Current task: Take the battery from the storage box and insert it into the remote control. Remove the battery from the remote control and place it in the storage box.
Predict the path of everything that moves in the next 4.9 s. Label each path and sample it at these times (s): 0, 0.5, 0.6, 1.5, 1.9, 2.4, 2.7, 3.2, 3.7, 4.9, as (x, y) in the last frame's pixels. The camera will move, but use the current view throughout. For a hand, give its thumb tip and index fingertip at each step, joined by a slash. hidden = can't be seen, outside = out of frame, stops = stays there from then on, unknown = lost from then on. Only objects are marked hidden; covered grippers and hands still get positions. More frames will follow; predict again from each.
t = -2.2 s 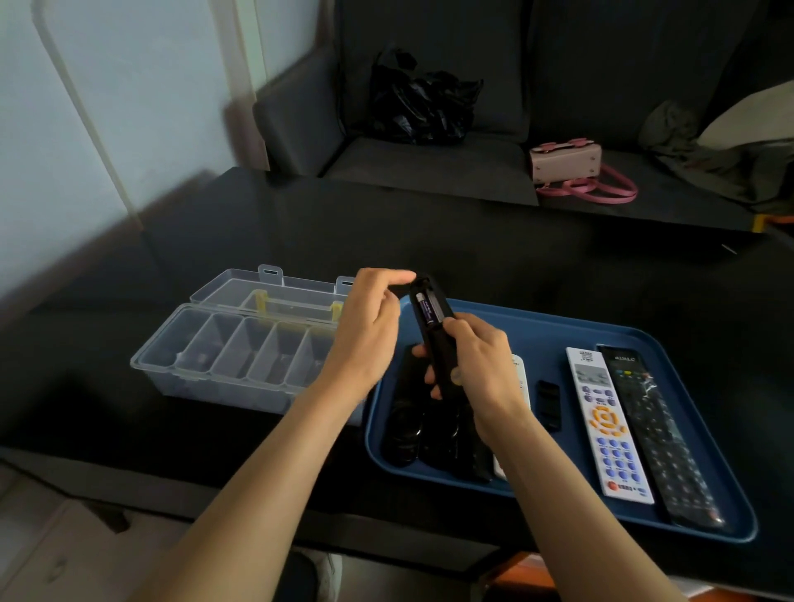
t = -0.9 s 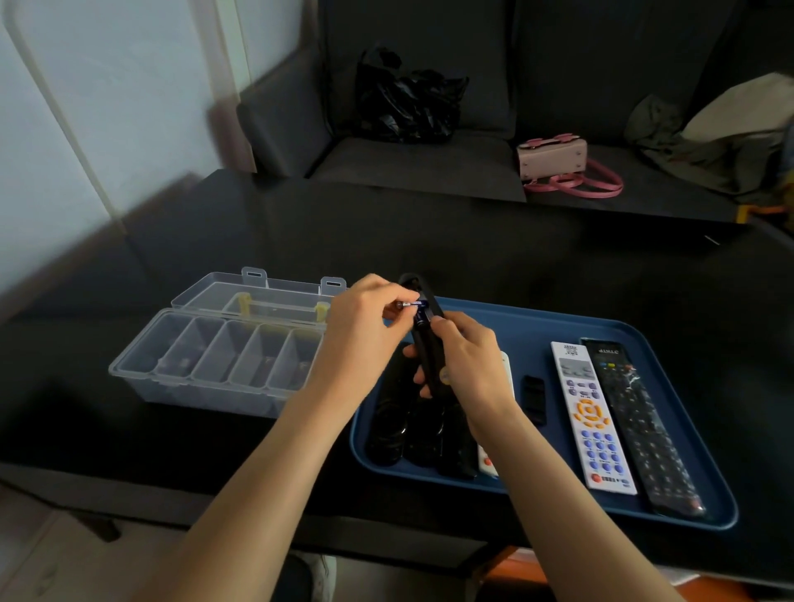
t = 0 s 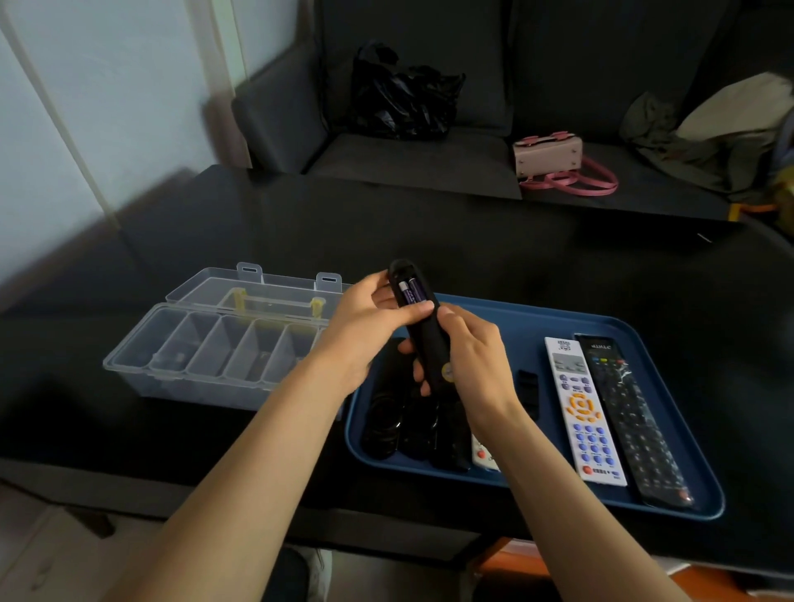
black remote with grey button face: (426, 328) (479, 339) (511, 341) (580, 373) (547, 368) (539, 358) (530, 358) (532, 357) (538, 357) (539, 367)
black battery cover with white label: (528, 393) (534, 375) (535, 371) (546, 334) (516, 319) (518, 326) (505, 316) (521, 315) (526, 315) hidden
blue remote with white button face: (483, 452) (483, 452) (483, 452) (483, 452) (483, 452) (483, 452) (483, 452) (483, 452) (483, 452) (507, 410)
dark purple battery: (416, 290) (465, 296) (499, 304) (571, 338) hidden hidden hidden hidden hidden hidden
left hand: (428, 309)/(405, 275) (479, 311)/(461, 285) (502, 302)/(476, 282) (523, 302)/(520, 297) (500, 313)/(480, 305) (514, 327)/(496, 324) (507, 312)/(490, 284) (523, 326)/(508, 283) (524, 320)/(504, 284) (482, 370)/(497, 336)
right hand: (441, 310)/(408, 316) (489, 318)/(460, 316) (522, 320)/(494, 322) (589, 349)/(569, 350) (553, 341)/(533, 343) (548, 332)/(523, 334) (536, 332)/(514, 332) (537, 331)/(515, 330) (549, 334)/(517, 337) (525, 383)/(541, 372)

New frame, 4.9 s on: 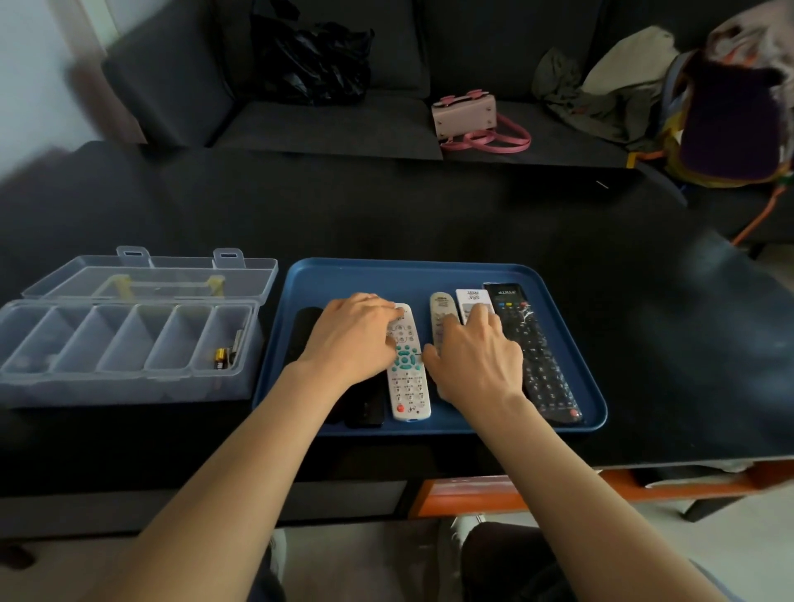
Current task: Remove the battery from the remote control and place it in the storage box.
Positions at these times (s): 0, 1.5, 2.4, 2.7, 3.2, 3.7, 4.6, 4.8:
black remote with grey button face: (443, 318) (452, 395) stops
blue remote with white button face: (406, 361) (397, 315) (397, 318) (412, 325) (423, 315) (424, 312) (416, 322) (415, 326)
blue battery cover: hidden (368, 277) (370, 276) (365, 268) (386, 316) stops
dark purple battery: hidden hidden hidden (389, 293) (399, 279) (400, 277) (390, 285) (387, 289)
dark purple battery: hidden hidden hidden (395, 290) (406, 276) (408, 274) (396, 283) (394, 287)
left hand: (391, 328)/(406, 293) (382, 297)/(365, 243) (367, 300)/(369, 262) (367, 269)/(374, 271) (392, 315)/(397, 312) (374, 290)/(379, 282) (372, 267)/(376, 261) (367, 269)/(376, 271)
right hand: (432, 335)/(449, 323) (398, 281)/(366, 292) (391, 283)/(370, 297) (407, 291)/(380, 298) (422, 283)/(397, 290) (424, 281)/(397, 285) (414, 284)/(388, 289) (409, 288)/(386, 295)

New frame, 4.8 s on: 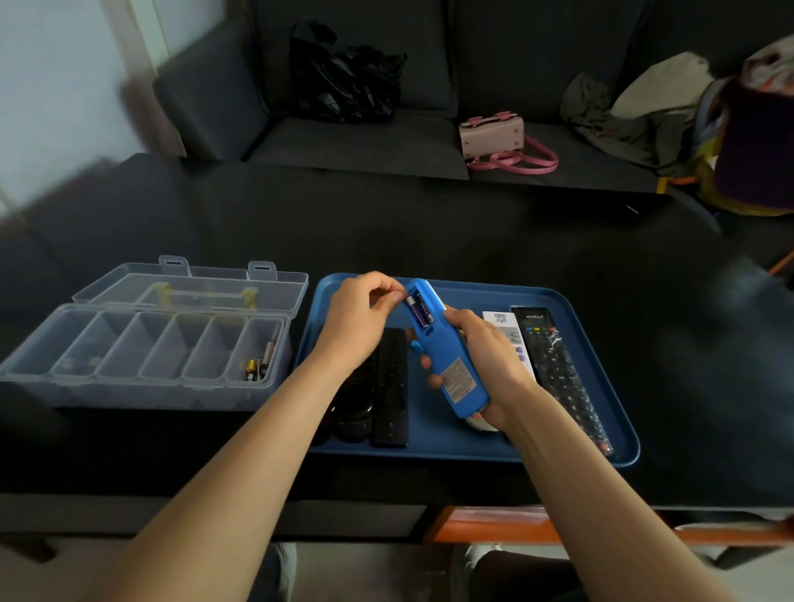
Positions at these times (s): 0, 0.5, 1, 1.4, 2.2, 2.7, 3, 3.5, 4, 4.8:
dark purple battery: (424, 308) (426, 306) (429, 296) (428, 301) (423, 307) (422, 300) (425, 297) (428, 302) (426, 301) (405, 305)
left hand: (398, 288)/(407, 291) (412, 273)/(406, 270) (429, 300)/(416, 257) (432, 305)/(423, 274) (429, 313)/(420, 316) (430, 303)/(422, 309) (429, 306)/(423, 312) (429, 312)/(429, 298) (429, 304)/(429, 299) (434, 300)/(424, 294)

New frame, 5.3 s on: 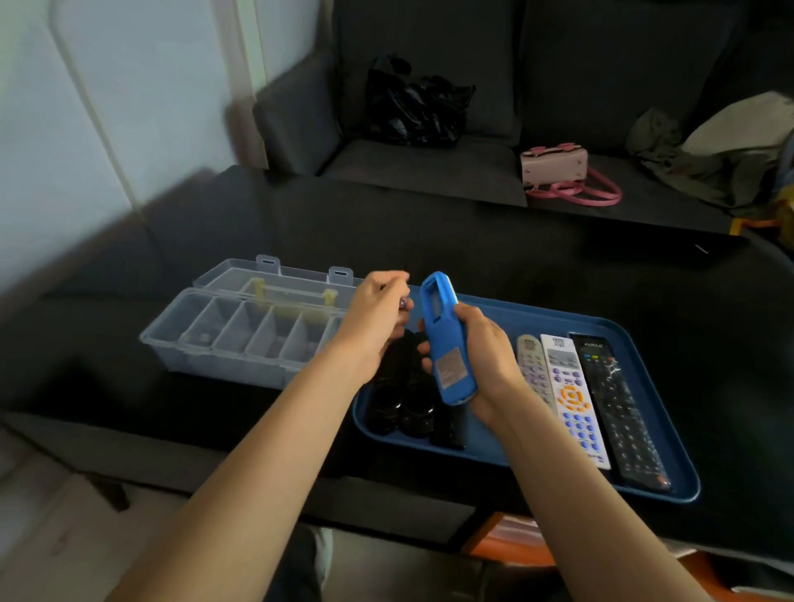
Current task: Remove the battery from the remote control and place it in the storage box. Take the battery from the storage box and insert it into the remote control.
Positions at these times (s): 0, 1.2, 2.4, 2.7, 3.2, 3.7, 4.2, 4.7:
blue remote with white button face: (447, 339) (339, 322) (378, 326) (380, 326) (375, 327) (377, 325) (379, 324) (391, 329)
pink battery: hidden hidden hidden hidden hidden hidden (332, 335) (349, 292)
left hand: (404, 287)/(418, 281) (248, 271)/(258, 262) (340, 349)/(334, 335) (344, 354)/(339, 346) (333, 303)/(336, 318) (338, 338)/(334, 331) (350, 306)/(328, 329) (341, 268)/(337, 272)
right hand: (451, 304)/(426, 312) (336, 283)/(317, 298) (375, 289)/(361, 299) (377, 288)/(363, 298) (376, 291)/(359, 299) (376, 289)/(360, 298) (379, 288)/(362, 299) (392, 298)/(368, 303)

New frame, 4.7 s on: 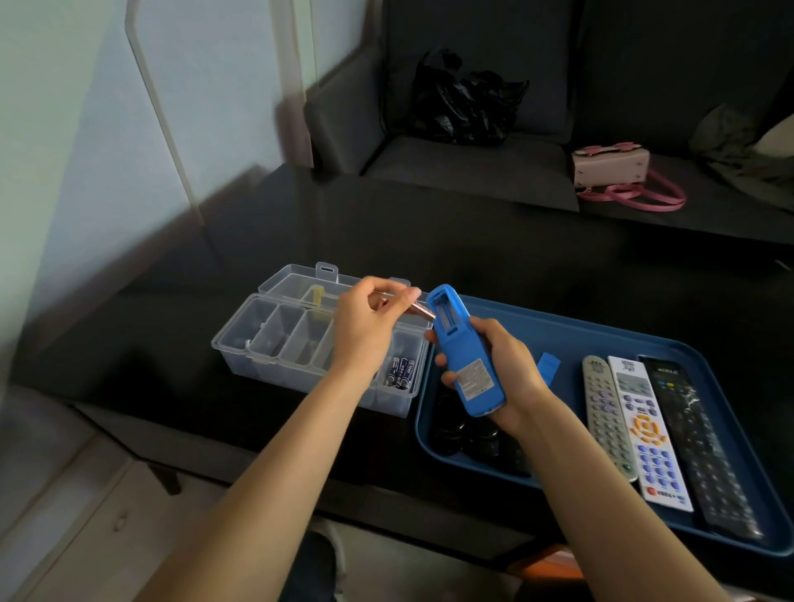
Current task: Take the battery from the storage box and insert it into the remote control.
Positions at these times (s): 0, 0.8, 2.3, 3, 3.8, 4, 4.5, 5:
blue remote with white button face: (464, 350) (484, 349) (487, 354) (486, 353) (504, 365) (507, 365) (518, 357) (525, 363)
pink battery: (421, 309) (456, 308) (458, 308) (468, 312) (488, 325) (491, 325) (503, 317) (511, 317)
pink battery: (386, 298) (419, 303) (421, 303) hidden hidden (449, 315) (476, 316) (506, 317)
left hand: (414, 285)/(409, 288) (454, 289)/(445, 277) (452, 281)/(449, 287) (462, 301)/(456, 301) (464, 311)/(480, 290) (466, 310)/(469, 282) (485, 296)/(491, 293) (513, 318)/(510, 318)
right hand: (466, 318)/(441, 322) (482, 317)/(447, 319) (486, 320)/(457, 321) (487, 314)/(457, 318) (510, 329)/(479, 332) (512, 329)/(483, 331) (523, 322)/(494, 323) (525, 327)/(501, 330)

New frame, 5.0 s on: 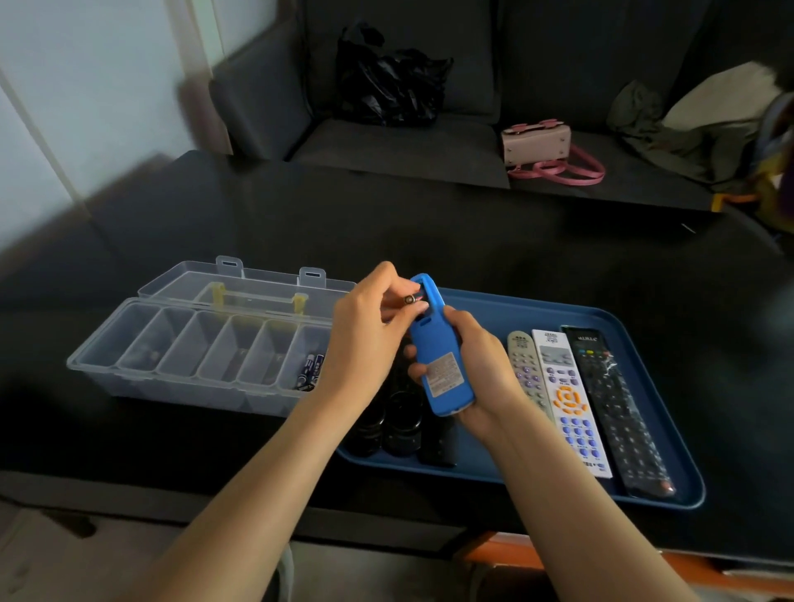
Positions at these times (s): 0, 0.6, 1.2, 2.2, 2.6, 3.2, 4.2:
blue remote with white button face: (438, 346) (456, 347) (478, 366) (534, 356) (499, 343) (478, 343) (487, 345)
pink battery: (422, 298) (432, 297) (456, 316) (520, 315) (493, 306) hidden hidden
pink battery: (413, 299) (441, 297) (463, 315) (527, 313) (500, 304) hidden hidden
left hand: (421, 299)/(415, 299) (444, 308)/(413, 263) (470, 331)/(462, 300) (460, 296)/(470, 298) (479, 300)/(480, 276) (488, 305)/(470, 283) (477, 316)/(474, 276)
right hand: (436, 307)/(411, 314) (454, 308)/(422, 310) (478, 324)/(449, 331) (539, 320)/(518, 322) (509, 308)/(482, 304) (489, 305)/(461, 305) (496, 305)/(466, 312)

